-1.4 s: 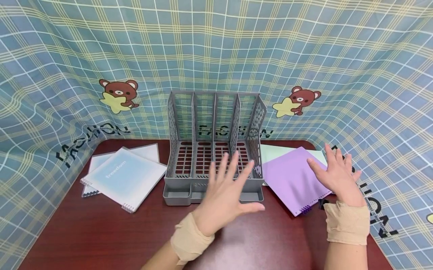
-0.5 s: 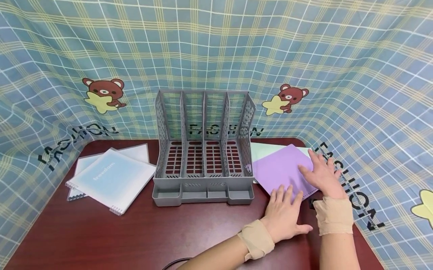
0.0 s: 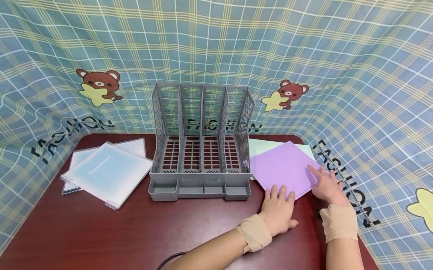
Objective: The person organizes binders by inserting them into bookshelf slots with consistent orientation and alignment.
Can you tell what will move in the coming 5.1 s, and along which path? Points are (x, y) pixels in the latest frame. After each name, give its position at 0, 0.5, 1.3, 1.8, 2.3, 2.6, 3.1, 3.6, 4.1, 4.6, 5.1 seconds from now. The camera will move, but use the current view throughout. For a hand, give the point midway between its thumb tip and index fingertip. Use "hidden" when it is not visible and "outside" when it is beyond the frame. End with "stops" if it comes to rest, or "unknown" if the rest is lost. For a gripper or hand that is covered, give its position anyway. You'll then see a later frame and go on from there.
purple binder notebook: (285, 173) (287, 171) (288, 168) (289, 162) (324, 142) (325, 122) (318, 103) (279, 102) (260, 111) (255, 117) (251, 129)
left hand: (297, 208) (288, 203) (294, 196) (305, 189) (283, 159) (243, 142) (185, 130) (150, 135) (150, 151) (155, 159) (156, 158)
right hand: (313, 175) (310, 179) (310, 181) (313, 170) (328, 154) (325, 147) (294, 132) (263, 133) (250, 141) (249, 144) (248, 149)

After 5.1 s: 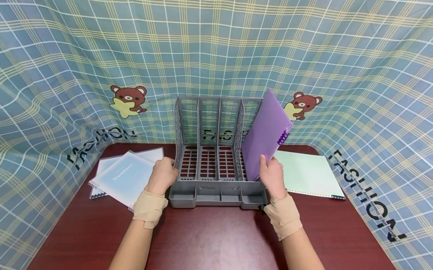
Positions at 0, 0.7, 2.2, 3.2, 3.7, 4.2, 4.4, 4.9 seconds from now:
left hand: (176, 165) (175, 163) (255, 171) (301, 196) (294, 198) (293, 197) (293, 196) (295, 193)
right hand: (263, 157) (257, 163) (313, 170) (321, 187) (330, 190) (334, 197) (333, 197) (312, 189)

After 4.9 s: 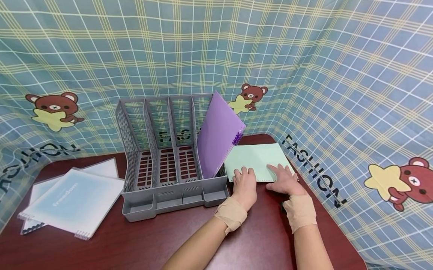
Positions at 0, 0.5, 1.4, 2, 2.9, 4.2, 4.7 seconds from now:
mint green binder notebook: (258, 162) (260, 161) (276, 128) (326, 104) (318, 99) (230, 113) (219, 126)
left hand: (253, 182) (258, 177) (261, 162) (181, 134) (109, 141) (125, 174) (126, 174)
right hand: (269, 176) (264, 170) (283, 148) (317, 130) (316, 128) (224, 135) (217, 144)

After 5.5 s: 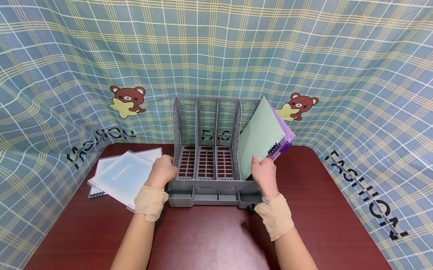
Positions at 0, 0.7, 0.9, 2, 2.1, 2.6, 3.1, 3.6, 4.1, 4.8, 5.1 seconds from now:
translucent blue notebook with white rings: (124, 178) (124, 178) (124, 178) (124, 178) (124, 178) (127, 168) (126, 171) (115, 164) (87, 144) (134, 122) (187, 104)
left hand: (175, 167) (155, 151) (150, 156) (94, 183) (94, 183) (94, 183) (92, 178) (85, 159) (85, 144) (118, 143) (129, 139)
right hand: (256, 159) (251, 157) (218, 154) (126, 196) (126, 195) (132, 201) (133, 206) (128, 189) (123, 174) (149, 157) (185, 141)

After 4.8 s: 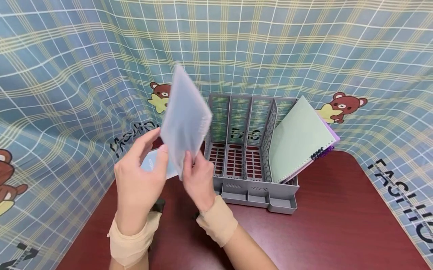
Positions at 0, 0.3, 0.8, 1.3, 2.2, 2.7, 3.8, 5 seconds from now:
translucent blue notebook with white rings: (184, 120) (234, 103) (296, 104) (307, 107) (271, 134) (269, 139) (267, 142) (268, 144)
left hand: (164, 139) (171, 135) (192, 140) (204, 154) (205, 158) (205, 158) (205, 158) (176, 159)
right hand: (187, 153) (223, 139) (277, 146) (293, 149) (269, 154) (268, 159) (273, 149) (212, 153)

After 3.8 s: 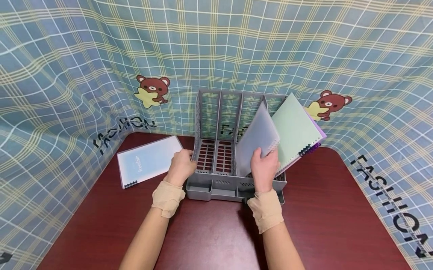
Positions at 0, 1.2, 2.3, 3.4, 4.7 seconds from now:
translucent blue notebook with dark rings: (150, 160) (150, 160) (150, 160) (150, 160) (162, 150)
left hand: (194, 155) (164, 157) (139, 178) (134, 186) (128, 170)
right hand: (263, 146) (202, 151) (161, 168) (159, 177) (155, 169)

